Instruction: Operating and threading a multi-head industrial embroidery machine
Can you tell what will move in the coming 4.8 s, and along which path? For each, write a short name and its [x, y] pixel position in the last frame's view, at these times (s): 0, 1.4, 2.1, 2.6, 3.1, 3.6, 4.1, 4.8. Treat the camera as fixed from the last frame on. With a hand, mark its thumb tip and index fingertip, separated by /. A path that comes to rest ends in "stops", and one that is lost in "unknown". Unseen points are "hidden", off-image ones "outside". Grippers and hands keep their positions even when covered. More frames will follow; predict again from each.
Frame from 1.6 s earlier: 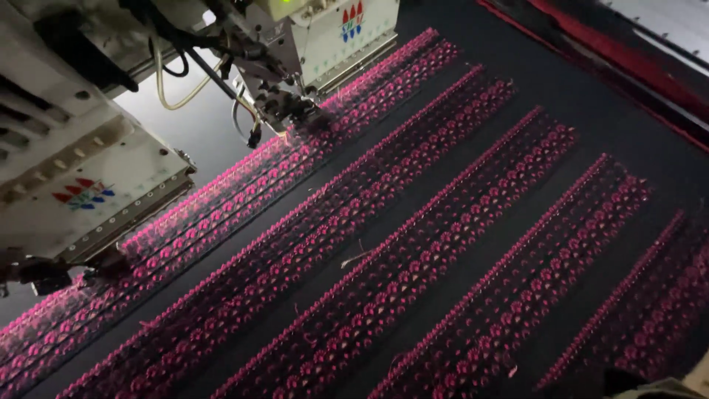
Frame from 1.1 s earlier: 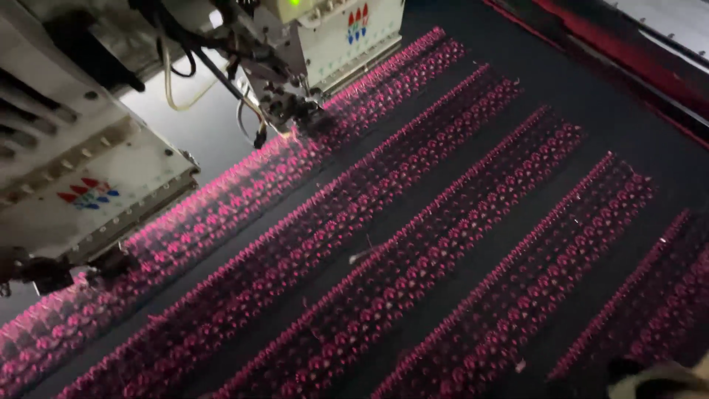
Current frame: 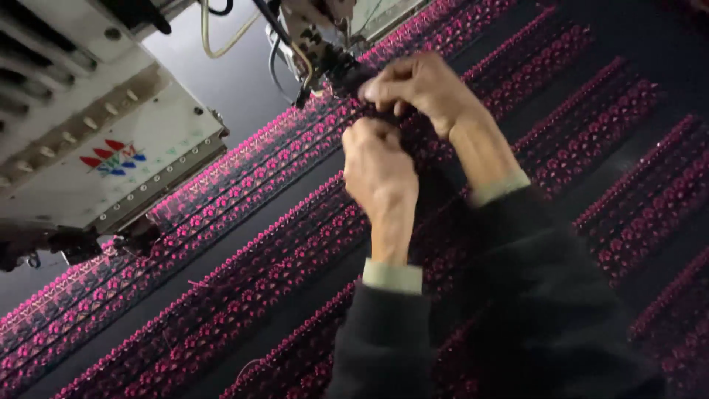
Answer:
left hand: [387, 139]/[388, 135] [336, 117]/[344, 114] [346, 132]/[355, 122] [374, 124]/[385, 123] [356, 130]/[368, 124] [392, 119]/[406, 122] [362, 93]/[360, 79] [360, 55]/[362, 72]
right hand: [374, 95]/[372, 94] [369, 65]/[382, 70] [372, 67]/[383, 66] [372, 66]/[387, 67] [374, 66]/[386, 65] [373, 61]/[386, 61] [371, 45]/[382, 43] [372, 52]/[397, 62]

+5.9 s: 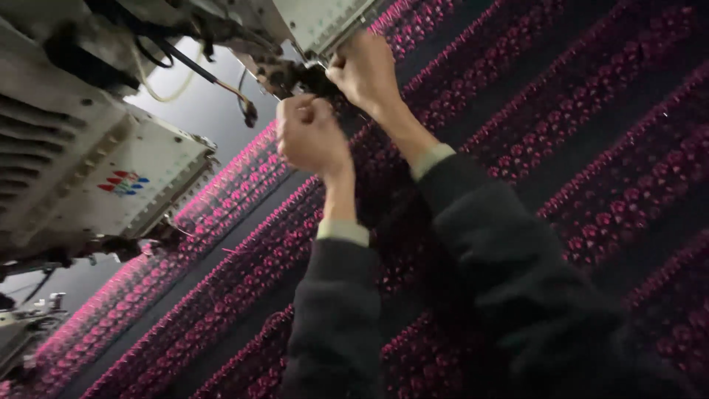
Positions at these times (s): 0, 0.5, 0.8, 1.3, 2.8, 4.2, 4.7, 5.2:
pink embroidery thread: hidden hidden hidden hidden [325, 79] [312, 60] [335, 45] [367, 88]
left hand: [314, 103]/[312, 103] [319, 89]/[316, 79] [326, 73]/[322, 69] [322, 78]/[321, 75] [271, 158]/[279, 152] [363, 145]/[374, 133] [349, 146]/[360, 136] [351, 140]/[362, 131]
right hand: [338, 67]/[348, 78] [337, 71]/[354, 76] [334, 66]/[339, 66] [337, 65]/[337, 59] [336, 72]/[341, 79] [335, 46]/[315, 54] [363, 46]/[351, 44] [387, 89]/[380, 86]

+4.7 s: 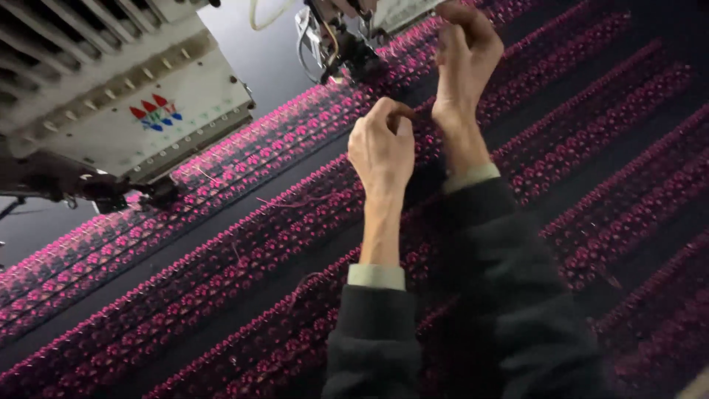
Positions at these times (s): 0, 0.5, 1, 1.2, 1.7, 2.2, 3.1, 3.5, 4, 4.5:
pink embroidery thread: [415, 20] [424, 72] [421, 69] [424, 69] [417, 70] [421, 51] [400, 39] [403, 48] [431, 73] [434, 66]
left hand: [399, 124]/[409, 117] [399, 119]/[410, 114] [415, 98]/[412, 111] [421, 100]/[415, 106] [417, 101]/[417, 112] [410, 101]/[416, 97] [405, 102]/[408, 95] [409, 102]/[412, 94] [415, 101]/[418, 88] [424, 6]/[421, 16]
right hand: [442, 27]/[433, 23] [444, 78]/[438, 72] [440, 73]/[433, 71] [441, 72]/[433, 70] [435, 68]/[431, 70] [433, 50]/[439, 35] [423, 36]/[425, 24] [416, 49]/[433, 41] [447, 92]/[446, 79] [440, 87]/[436, 74]

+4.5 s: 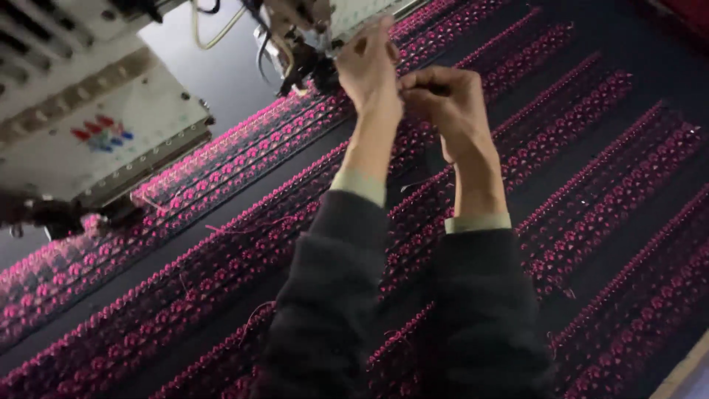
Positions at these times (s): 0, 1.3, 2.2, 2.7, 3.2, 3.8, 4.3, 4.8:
pink embroidery thread: [153, 205] hidden hidden [152, 208] [183, 182] [141, 266] [89, 274] [84, 274]
left hand: [387, 18]/[385, 27] [409, 27]/[414, 26] [386, 67]/[387, 97] [225, 174]/[230, 162] [225, 149]/[236, 142] [216, 236]/[232, 231] [150, 167]/[160, 153] [146, 183]/[156, 169]
right hand: [403, 96]/[398, 83] [413, 85]/[403, 77] [420, 95]/[418, 95] [235, 197]/[224, 186] [224, 190]/[206, 182] [208, 194]/[200, 191] [181, 220]/[169, 227] [189, 204]/[173, 219]

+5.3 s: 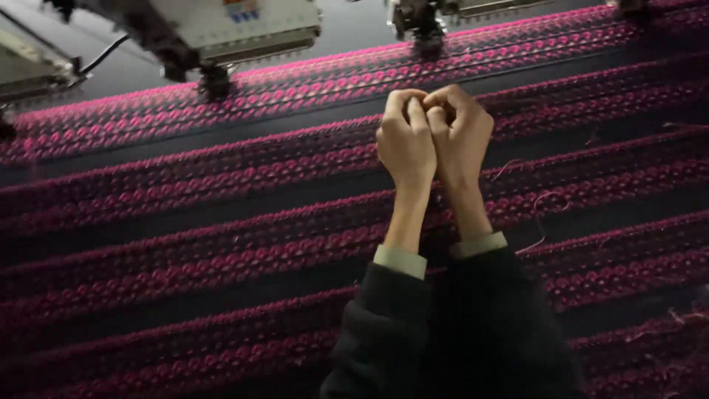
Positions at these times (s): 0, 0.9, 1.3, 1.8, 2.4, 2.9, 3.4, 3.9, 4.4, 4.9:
pink embroidery thread: hidden [331, 67] [357, 104] [367, 89] [369, 62] hidden hidden hidden hidden hidden
pink embroidery thread: hidden [125, 145] [125, 145] [125, 145] [125, 145] [125, 145] [220, 101] [303, 62] [333, 51] [302, 69]
left hand: [416, 97]/[427, 95] [355, 65]/[348, 64] [367, 128]/[370, 135] [362, 41]/[373, 45] [351, 44]/[365, 25] [371, 99]/[372, 94] [342, 85]/[347, 80] [319, 56]/[329, 68] [334, 55]/[335, 61] [320, 67]/[332, 79]
right hand: [438, 110]/[427, 102] [390, 99]/[378, 87] [377, 82]/[368, 78] [376, 101]/[362, 103] [380, 88]/[361, 87] [417, 105]/[392, 100] [368, 94]/[346, 85] [353, 91]/[338, 79] [352, 89]/[339, 82] [362, 88]/[350, 79]

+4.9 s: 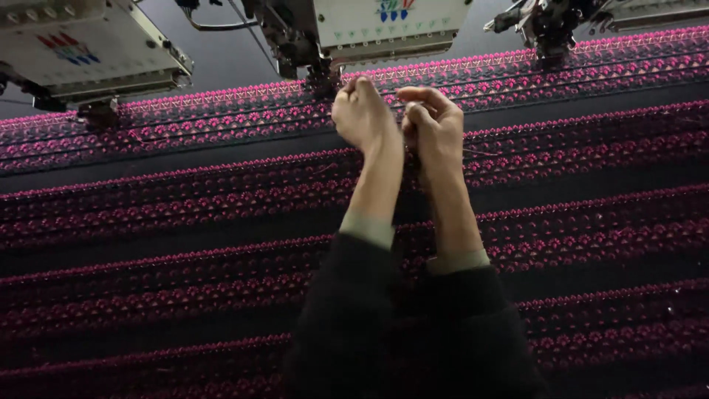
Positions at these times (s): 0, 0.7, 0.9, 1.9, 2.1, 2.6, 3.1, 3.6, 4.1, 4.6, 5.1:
pink embroidery thread: [346, 82] [376, 120] [351, 115] hidden hidden hidden hidden hidden hidden hidden hidden
pink embroidery thread: hidden hidden hidden hidden hidden [342, 60] [322, 75] [337, 116] [362, 101] [344, 105] hidden
left hand: [363, 79]/[375, 93] [368, 51]/[379, 45] [320, 64]/[329, 66] [366, 92]/[374, 79] [362, 115]/[366, 103] [348, 66]/[359, 66] [343, 74]/[345, 72] [332, 133]/[341, 131] [338, 51]/[350, 44] [327, 83]/[334, 75] [310, 132]/[317, 114]
right hand: [409, 106]/[397, 94] [382, 113]/[366, 118] [370, 129]/[352, 129] [422, 113]/[400, 113] [428, 139]/[402, 135] [391, 105]/[371, 92] [385, 106]/[369, 92] [362, 120]/[347, 112] [352, 121]/[340, 124] [352, 130]/[334, 131] [341, 136]/[316, 132]

